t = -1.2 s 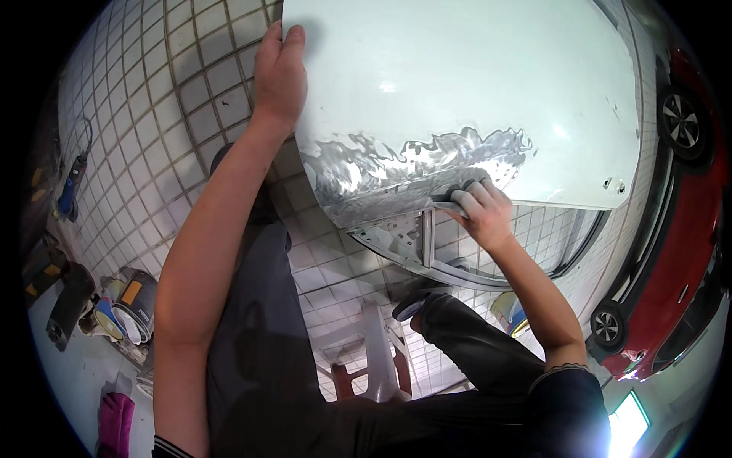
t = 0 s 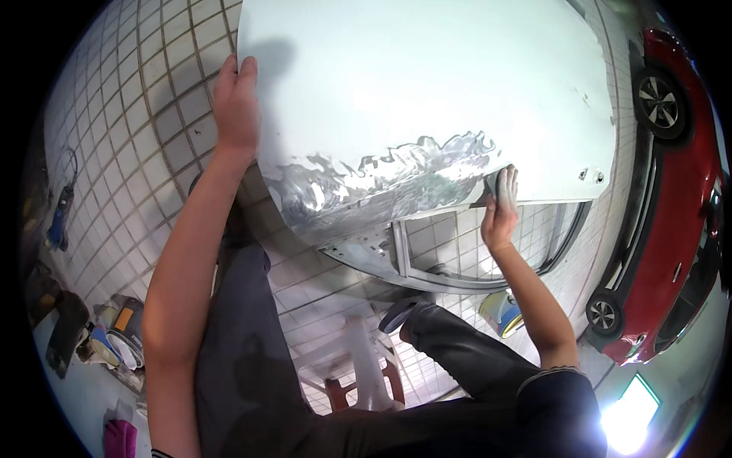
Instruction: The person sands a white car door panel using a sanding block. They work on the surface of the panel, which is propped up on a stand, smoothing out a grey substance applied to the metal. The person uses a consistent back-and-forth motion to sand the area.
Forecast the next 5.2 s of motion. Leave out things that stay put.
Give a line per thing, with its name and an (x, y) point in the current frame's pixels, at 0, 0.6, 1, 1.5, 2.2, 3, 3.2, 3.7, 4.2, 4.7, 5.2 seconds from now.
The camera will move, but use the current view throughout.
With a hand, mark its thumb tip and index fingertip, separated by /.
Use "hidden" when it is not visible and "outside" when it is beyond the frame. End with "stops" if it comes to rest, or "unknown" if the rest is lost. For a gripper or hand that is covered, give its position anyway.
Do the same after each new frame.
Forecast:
folded grey sandpaper with yellow backing: (494, 184) (338, 153) (374, 170) (328, 139) (432, 81) (496, 140) (494, 169) (485, 186) (426, 196) (365, 225) (454, 235)
left hand: (248, 57)/(260, 53) (252, 60)/(265, 56) (252, 60)/(259, 51) (253, 56)/(267, 44) (253, 59)/(264, 47) (245, 65)/(255, 55) (247, 66)/(256, 56) (252, 65)/(261, 57) (252, 63)/(266, 53) (256, 63)/(262, 52) (428, 211)/(427, 165)
right hand: (495, 194)/(504, 170) (331, 177)/(351, 134) (360, 205)/(364, 160) (288, 185)/(336, 123) (381, 98)/(451, 65) (471, 151)/(511, 132) (469, 169)/(509, 164) (489, 172)/(489, 183) (415, 188)/(435, 184) (349, 242)/(387, 217) (453, 246)/(449, 214)

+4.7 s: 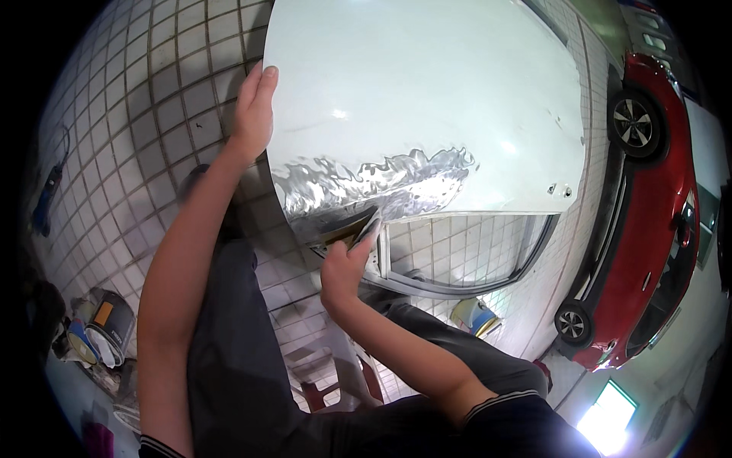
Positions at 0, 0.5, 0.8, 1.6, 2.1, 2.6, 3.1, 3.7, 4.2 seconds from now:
folded grey sandpaper with yellow backing: (353, 228) (435, 238) (418, 267) (421, 255) (443, 251) (443, 255) (441, 250) (466, 218) (466, 205)
left hand: (273, 67)/(276, 57) (417, 214)/(417, 174) (432, 286)/(411, 215) (409, 260)/(427, 227) (416, 293)/(440, 264) (398, 227)/(425, 185) (453, 198)/(484, 161) (406, 194)/(438, 160) (307, 72)/(294, 31)
right hand: (339, 243)/(373, 221) (434, 247)/(431, 219) (406, 285)/(398, 264) (437, 247)/(424, 242) (440, 252)/(430, 245) (452, 244)/(449, 236) (452, 242)/(451, 232) (456, 222)/(468, 205) (445, 213)/(452, 203)

